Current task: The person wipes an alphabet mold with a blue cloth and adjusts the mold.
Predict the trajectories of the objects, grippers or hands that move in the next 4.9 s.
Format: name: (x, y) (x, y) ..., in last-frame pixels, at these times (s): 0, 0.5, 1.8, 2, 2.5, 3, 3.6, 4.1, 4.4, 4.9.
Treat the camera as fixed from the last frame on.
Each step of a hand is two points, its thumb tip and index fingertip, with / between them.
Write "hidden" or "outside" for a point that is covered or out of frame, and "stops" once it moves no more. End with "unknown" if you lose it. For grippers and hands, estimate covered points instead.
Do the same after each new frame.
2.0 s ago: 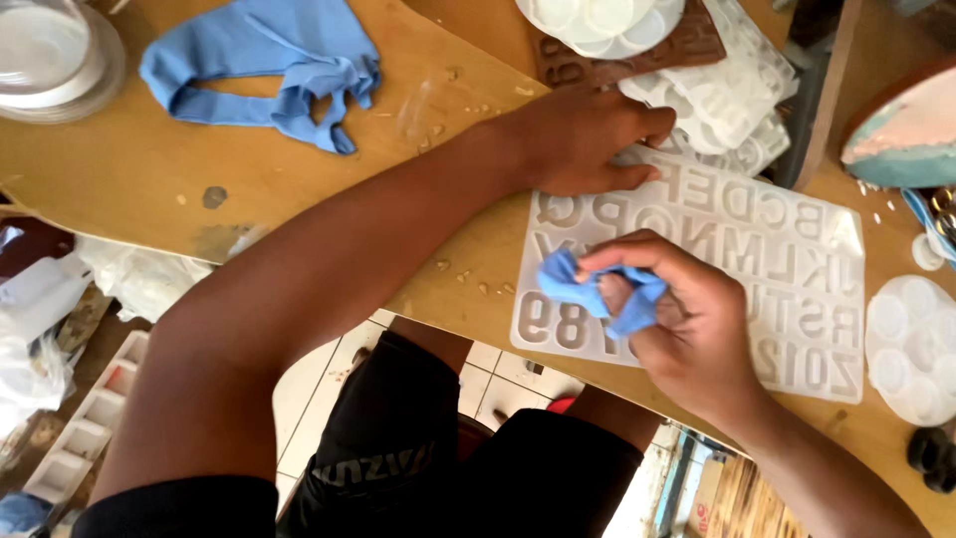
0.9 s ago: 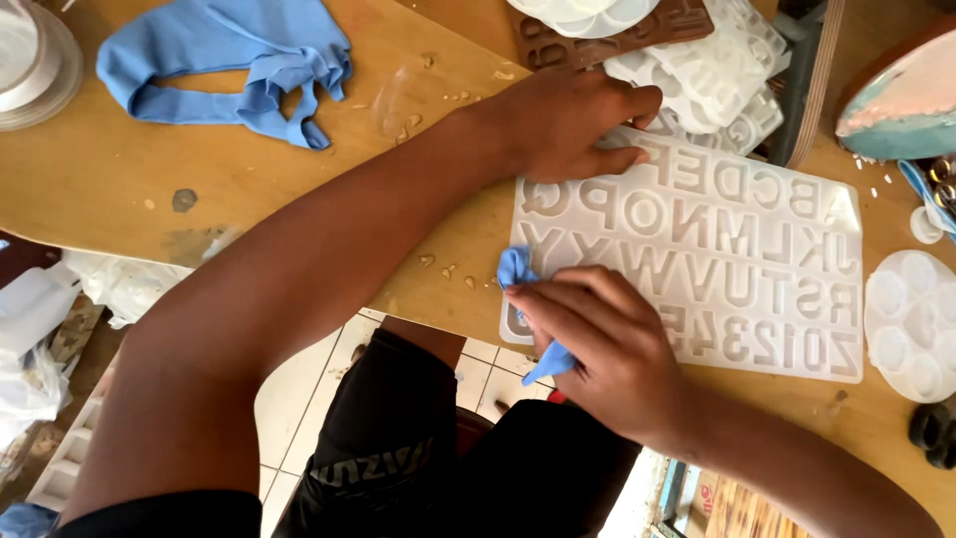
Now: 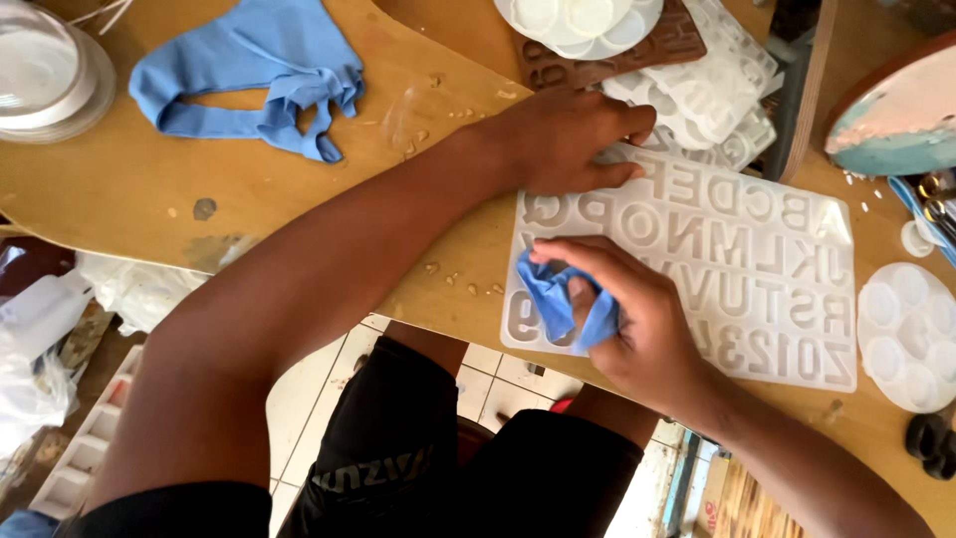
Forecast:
small blue wiping cloth: (565, 302) (561, 305) (579, 283) (567, 297) (596, 283) (556, 288) (551, 306) (626, 290) (585, 310) (581, 292)
left hand: (631, 175)/(622, 147) (636, 172)/(627, 145) (632, 171)/(623, 145) (634, 172)/(618, 144) (646, 162)/(638, 124) (641, 148)/(624, 122) (650, 148)/(613, 130) (651, 153)/(615, 131) (651, 153)/(616, 128) (642, 151)/(617, 125)
right hand: (563, 299)/(531, 268) (565, 306)/(532, 276) (591, 274)/(557, 253) (557, 317)/(529, 273) (592, 285)/(574, 255) (552, 306)/(541, 301) (553, 327)/(522, 331) (617, 290)/(594, 282) (574, 298)/(565, 299) (590, 294)/(567, 288)

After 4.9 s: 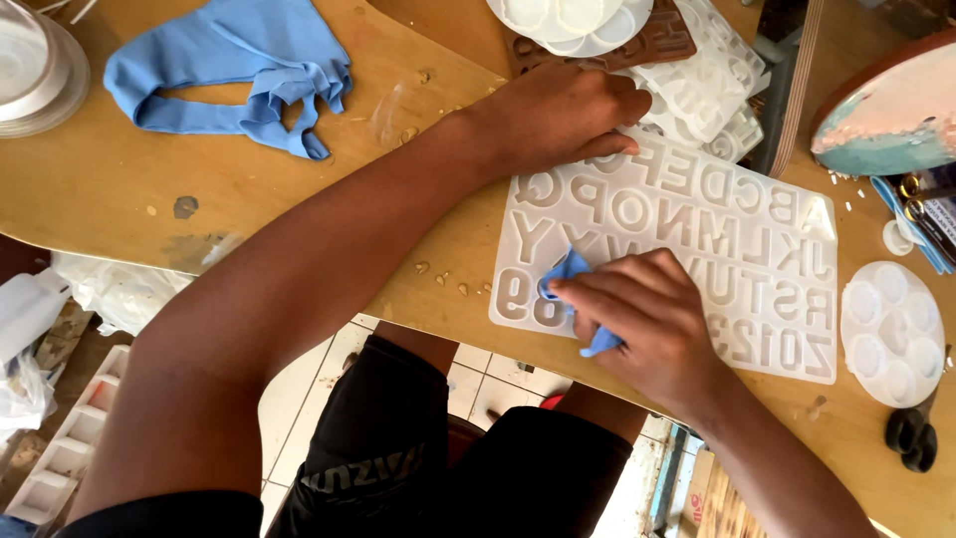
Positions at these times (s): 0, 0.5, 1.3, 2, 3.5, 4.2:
translucent white alphabet mold: (669, 250) (671, 251) (678, 247) (674, 248) (657, 235) (655, 236)
small blue wiping cloth: (572, 291) (565, 292) (566, 312) (650, 260) (619, 272) (581, 298)
left hand: (634, 150)/(609, 124) (634, 147)/(613, 122) (632, 144)/(603, 130) (635, 147)/(606, 124) (619, 138)/(595, 108) (614, 133)/(593, 107)
right hand: (581, 294)/(559, 288) (570, 301)/(543, 299) (554, 358)/(536, 335) (648, 243)/(644, 226) (614, 268)/(603, 238) (596, 294)/(564, 252)

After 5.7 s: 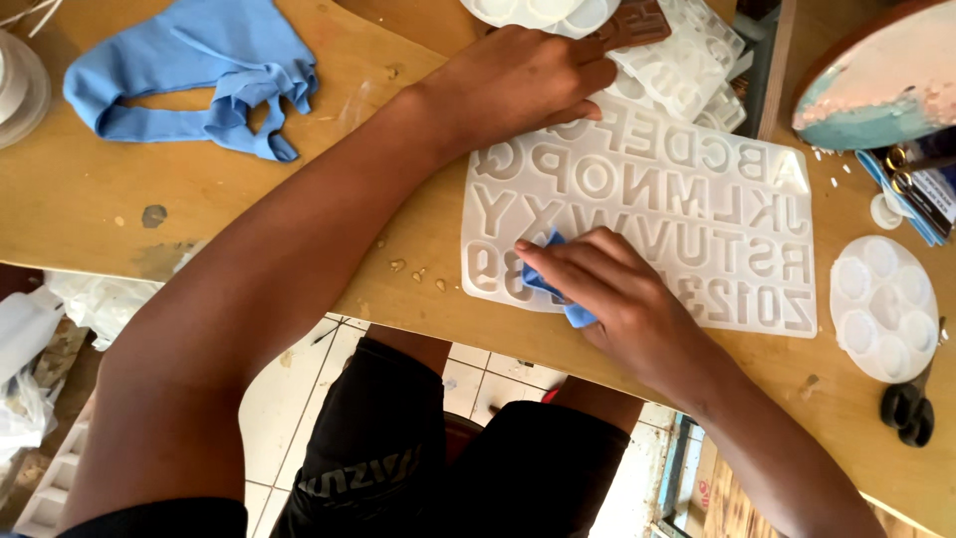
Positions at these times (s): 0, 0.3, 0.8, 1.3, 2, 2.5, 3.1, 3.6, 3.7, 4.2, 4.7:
translucent white alphabet mold: (642, 211) (636, 205) (628, 196) stops
small blue wiping cloth: (551, 278) (598, 254) (594, 247) (639, 215) (588, 262) (581, 244) (586, 254) (594, 273) (611, 259) (561, 254) (565, 273)
left hand: (587, 117)/(571, 90) (602, 101)/(582, 76) (590, 112)/(564, 82) (594, 137)/(571, 108) (589, 135)/(567, 114) stops
right hand: (576, 293)/(523, 244) (599, 254)/(579, 245) (594, 242)/(575, 224) (638, 207)/(628, 192) (577, 260)/(565, 206) (576, 246)/(549, 212) (606, 261)/(557, 240) (581, 279)/(566, 246) (602, 258)/(592, 230) (562, 257)/(541, 233) (568, 276)/(537, 257)

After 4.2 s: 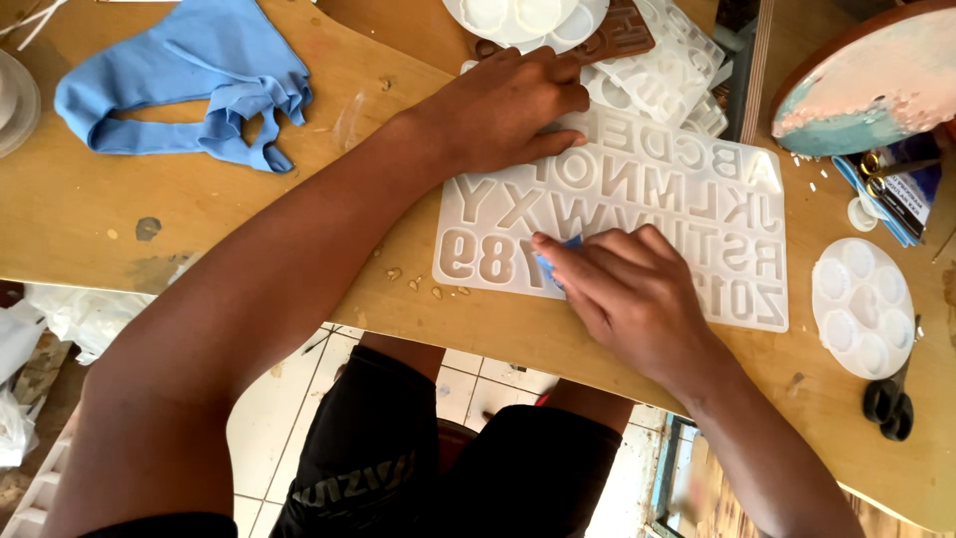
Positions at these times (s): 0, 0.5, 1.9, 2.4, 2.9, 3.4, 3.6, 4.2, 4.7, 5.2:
small blue wiping cloth: (556, 259) (560, 277) (596, 241) (580, 236) (583, 256) (576, 268) (582, 275) (576, 248) (580, 251) (581, 267)
right hand: (556, 261)/(536, 239) (563, 281)/(532, 262) (645, 251)/(607, 230) (590, 276)/(570, 244) (596, 285)/(572, 277) (591, 284)/(588, 290) (595, 291)/(579, 290) (597, 259)/(577, 262) (599, 261)/(585, 250) (597, 280)/(580, 282)

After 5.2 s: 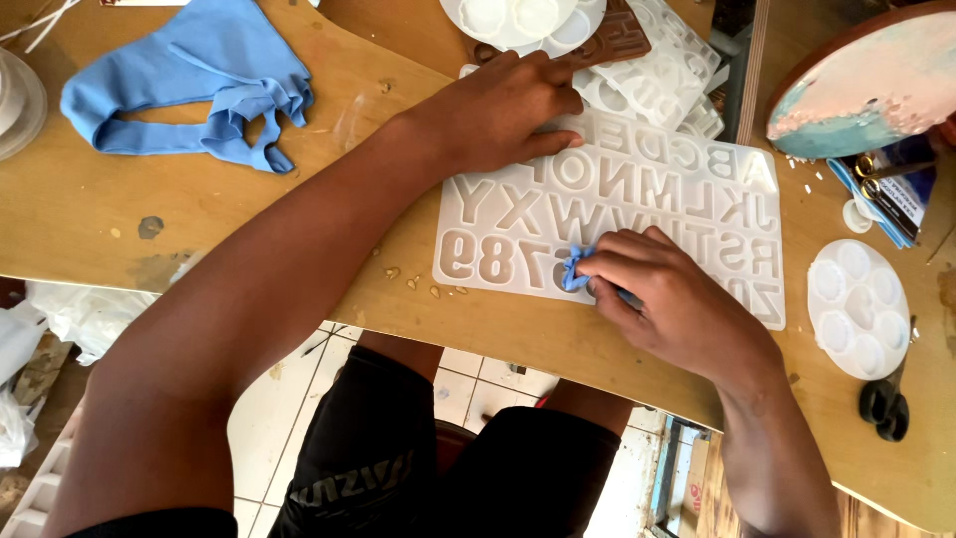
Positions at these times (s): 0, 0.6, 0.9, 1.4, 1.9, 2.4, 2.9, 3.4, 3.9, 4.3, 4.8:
small blue wiping cloth: (578, 267) (595, 235) (562, 265) (562, 265) (560, 278) (605, 254) (568, 264) (566, 268) (607, 233) (592, 248) (593, 250)
right hand: (594, 280)/(577, 282) (602, 246)/(590, 243) (579, 271)/(566, 274) (582, 269)/(563, 272) (581, 282)/(564, 291) (636, 254)/(607, 258) (589, 271)/(565, 267) (595, 267)/(586, 286) (647, 233)/(616, 225) (618, 256)/(588, 255) (614, 257)/(587, 250)

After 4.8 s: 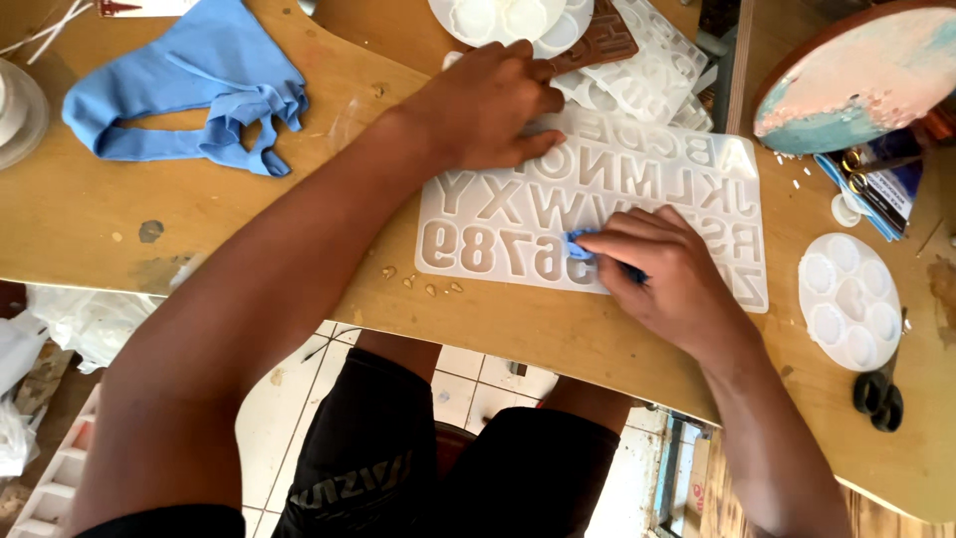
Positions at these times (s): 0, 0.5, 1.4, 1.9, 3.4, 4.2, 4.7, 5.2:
small blue wiping cloth: (583, 247) (583, 249) (578, 247) (583, 249) (582, 263) (598, 254) (579, 272) (590, 279)
right hand: (604, 253)/(577, 247) (604, 258)/(587, 253) (604, 248)/(576, 248) (617, 254)/(587, 250) (604, 270)/(576, 261) (623, 247)/(591, 245) (589, 282)/(573, 284) (604, 291)/(591, 303)

